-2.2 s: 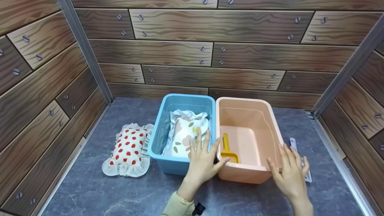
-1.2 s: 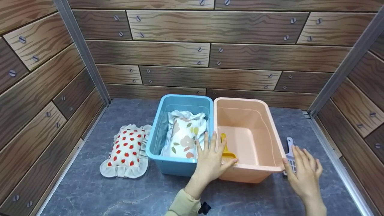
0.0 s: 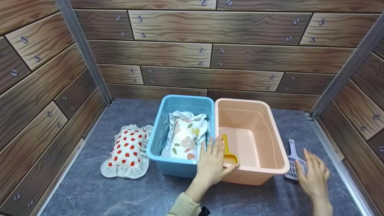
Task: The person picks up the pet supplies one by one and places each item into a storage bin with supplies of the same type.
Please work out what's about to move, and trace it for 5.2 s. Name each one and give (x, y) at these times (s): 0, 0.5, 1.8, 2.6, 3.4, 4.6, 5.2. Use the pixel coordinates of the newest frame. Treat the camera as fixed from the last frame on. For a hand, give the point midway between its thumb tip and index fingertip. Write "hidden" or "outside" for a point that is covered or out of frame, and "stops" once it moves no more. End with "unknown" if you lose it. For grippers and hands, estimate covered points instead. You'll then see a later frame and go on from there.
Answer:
right hand: (303, 156) (306, 156) (307, 151) (308, 147) (304, 145) (297, 146) (293, 145)

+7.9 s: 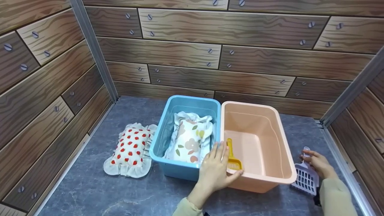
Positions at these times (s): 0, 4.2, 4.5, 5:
lavender slotted litter scoop: (305, 175) hidden (307, 136) (299, 133)

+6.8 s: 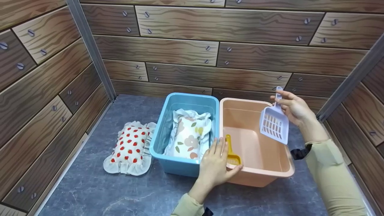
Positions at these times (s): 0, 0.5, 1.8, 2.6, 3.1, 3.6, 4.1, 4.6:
lavender slotted litter scoop: (275, 120) (270, 119) (252, 126) (248, 133) (246, 135) (243, 139) (240, 142) (239, 144)
right hand: (278, 99) (274, 98) (255, 106) (247, 114) (245, 117) (242, 121) (239, 124) (238, 125)

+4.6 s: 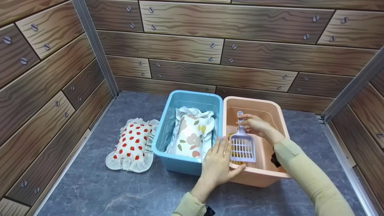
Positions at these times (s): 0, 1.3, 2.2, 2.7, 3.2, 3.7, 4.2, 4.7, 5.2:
lavender slotted litter scoop: (242, 143) (240, 147) (239, 150) (237, 151) (237, 152) (236, 153) stops
right hand: (242, 124) (240, 128) (239, 131) (238, 133) (237, 135) (237, 136) (236, 138) stops

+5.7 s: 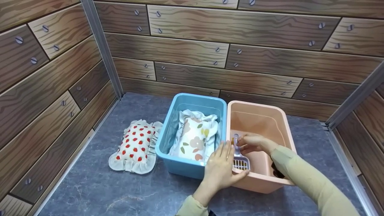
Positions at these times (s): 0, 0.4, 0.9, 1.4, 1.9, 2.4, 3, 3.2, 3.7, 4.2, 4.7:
left hand: (244, 158) (245, 158) (245, 158) (244, 158) (244, 158) (245, 159) (244, 157) (245, 160) (217, 160) (160, 156) (141, 156)
right hand: (241, 146) (242, 145) (244, 142) (245, 134) (250, 114) (267, 101) (286, 117) (291, 130) (287, 154) (266, 169) (247, 169)

